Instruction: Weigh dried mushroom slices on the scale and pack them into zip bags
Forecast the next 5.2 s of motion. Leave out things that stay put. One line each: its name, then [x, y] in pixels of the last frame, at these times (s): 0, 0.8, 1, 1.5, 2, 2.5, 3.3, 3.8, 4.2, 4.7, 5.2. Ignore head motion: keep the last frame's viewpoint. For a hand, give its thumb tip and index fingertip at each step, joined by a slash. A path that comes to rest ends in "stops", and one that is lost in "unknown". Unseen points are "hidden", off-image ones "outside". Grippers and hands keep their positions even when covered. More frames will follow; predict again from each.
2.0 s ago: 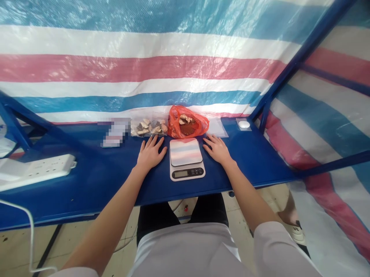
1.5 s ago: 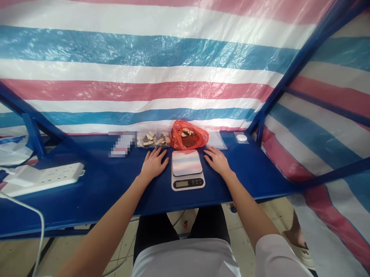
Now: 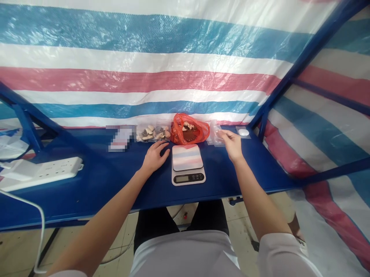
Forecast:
clear zip bag: [217, 134] [183, 138] [179, 143] [168, 145] [173, 145] [173, 147] [174, 150] [175, 147] [176, 144] [176, 141] [173, 141]
left hand: [169, 150]/[170, 144] [176, 136]/[171, 135] [174, 138]/[168, 132] [167, 142]/[167, 136] [176, 132]/[177, 137] [178, 134]/[175, 140] [180, 141]/[178, 144] [174, 142]/[171, 145] [181, 147]/[175, 130] [182, 145]/[175, 128] [181, 149]/[174, 130]
right hand: [218, 131]/[216, 131] [190, 135]/[189, 135] [192, 127]/[186, 132] [177, 131]/[179, 131] [182, 135]/[180, 133] [177, 139]/[176, 139] [180, 142]/[177, 143] [187, 139]/[184, 141] [184, 138]/[182, 140] [184, 135]/[181, 134] [173, 144]/[176, 148]

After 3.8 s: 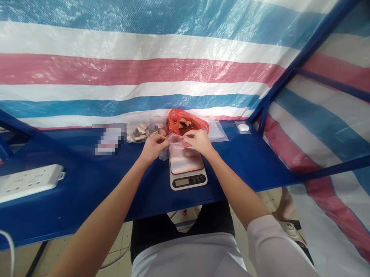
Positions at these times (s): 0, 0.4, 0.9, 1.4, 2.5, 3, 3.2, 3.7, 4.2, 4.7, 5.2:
clear zip bag: [172, 147] [173, 143] [173, 141] [169, 141] [172, 134] [170, 134] stops
left hand: [170, 142]/[167, 145] [179, 147]/[171, 128] [180, 145]/[171, 126] [178, 149]/[169, 128] [178, 136]/[172, 125] [176, 136]/[170, 124] stops
right hand: [185, 138]/[182, 140] [182, 137]/[179, 139] [181, 133]/[178, 132] [170, 144]/[173, 148] [188, 122]/[185, 122] [184, 123]/[179, 121] [181, 122]/[179, 119] [183, 125]/[181, 124] [185, 122]/[183, 122] [187, 121]/[183, 120] [182, 128]/[180, 128]

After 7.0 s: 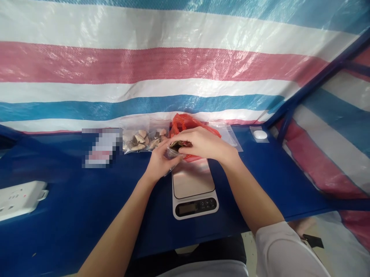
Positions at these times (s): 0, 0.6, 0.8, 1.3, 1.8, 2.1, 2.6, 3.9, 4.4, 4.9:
clear zip bag: [173, 153] [172, 153] [172, 153] [167, 144] [169, 146] [170, 147] [171, 147] [175, 149] stops
handful of dried mushroom slices: [181, 145] [177, 150] [170, 155] hidden hidden hidden hidden hidden hidden hidden
pale dried mushroom slice: hidden hidden hidden hidden hidden hidden [201, 133] [183, 141] hidden hidden
left hand: [184, 155]/[181, 143] [186, 158]/[176, 133] [184, 156]/[174, 133] [178, 145]/[169, 127] [178, 148]/[172, 131] [179, 148]/[171, 131] [179, 148]/[174, 133] [184, 153]/[179, 135] [184, 155]/[181, 139] [187, 157]/[181, 138]
right hand: [181, 149]/[167, 145] [183, 151]/[168, 147] [182, 149]/[169, 145] [202, 135]/[196, 134] [203, 138]/[195, 133] [201, 135]/[194, 134] [201, 135]/[199, 135] [185, 141]/[182, 141] [178, 148]/[173, 151] [180, 148]/[179, 152]

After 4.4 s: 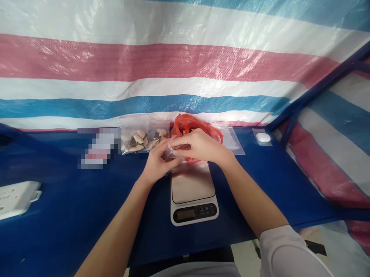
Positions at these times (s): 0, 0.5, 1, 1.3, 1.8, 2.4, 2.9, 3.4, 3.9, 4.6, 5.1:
clear zip bag: [173, 154] [176, 152] [189, 160] [191, 166] [193, 164] [193, 164] [193, 164] [193, 164] [193, 164] [197, 175] [195, 175]
handful of dried mushroom slices: hidden hidden hidden [185, 164] [191, 164] [191, 164] [191, 164] [191, 164] [191, 164] [193, 173] [194, 175]
pale dried mushroom slice: hidden hidden hidden [179, 170] [184, 172] [184, 172] [184, 172] [184, 172] [184, 172] [187, 184] [187, 187]
left hand: [184, 157]/[181, 141] [187, 160]/[181, 139] [184, 174]/[181, 149] [183, 179]/[180, 156] [172, 172]/[171, 152] [165, 174]/[165, 159] [165, 174]/[165, 159] [165, 174]/[164, 159] [165, 174]/[164, 159] [186, 178]/[189, 163] [185, 177]/[188, 164]
right hand: [178, 150]/[172, 153] [180, 150]/[179, 154] [207, 166]/[202, 164] [217, 170]/[212, 167] [227, 165]/[221, 163] [219, 167]/[215, 157] [219, 167]/[215, 156] [218, 167]/[215, 156] [218, 167]/[215, 156] [219, 172]/[215, 164] [213, 171]/[211, 163]

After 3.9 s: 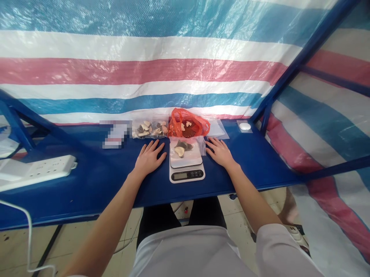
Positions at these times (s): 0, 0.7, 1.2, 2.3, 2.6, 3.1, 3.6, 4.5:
clear zip bag: [187, 147] [187, 150] [186, 149] [185, 139] [186, 141] [185, 144] [184, 146] [182, 146]
pale dried mushroom slice: [179, 152] [179, 153] [179, 155] [189, 150] [191, 150] [189, 152] [188, 153] [186, 154]
left hand: [164, 154]/[164, 144] [179, 149]/[182, 141] [178, 147]/[180, 141] [182, 124]/[179, 126] [182, 126]/[180, 128] [180, 129]/[178, 131] [178, 131]/[177, 134] [173, 131]/[172, 133]
right hand: [206, 148]/[204, 142] [202, 145]/[201, 143] [198, 145]/[198, 141] [196, 126]/[195, 125] [193, 123]/[192, 126] [192, 126]/[191, 129] [190, 128]/[191, 131] [191, 130]/[192, 133]

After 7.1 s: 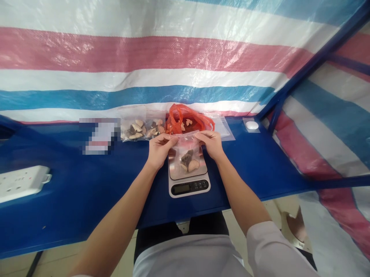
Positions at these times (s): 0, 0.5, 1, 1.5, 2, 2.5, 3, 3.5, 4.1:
left hand: [178, 138]/[173, 141] [180, 138]/[177, 137] [182, 139]/[179, 138] stops

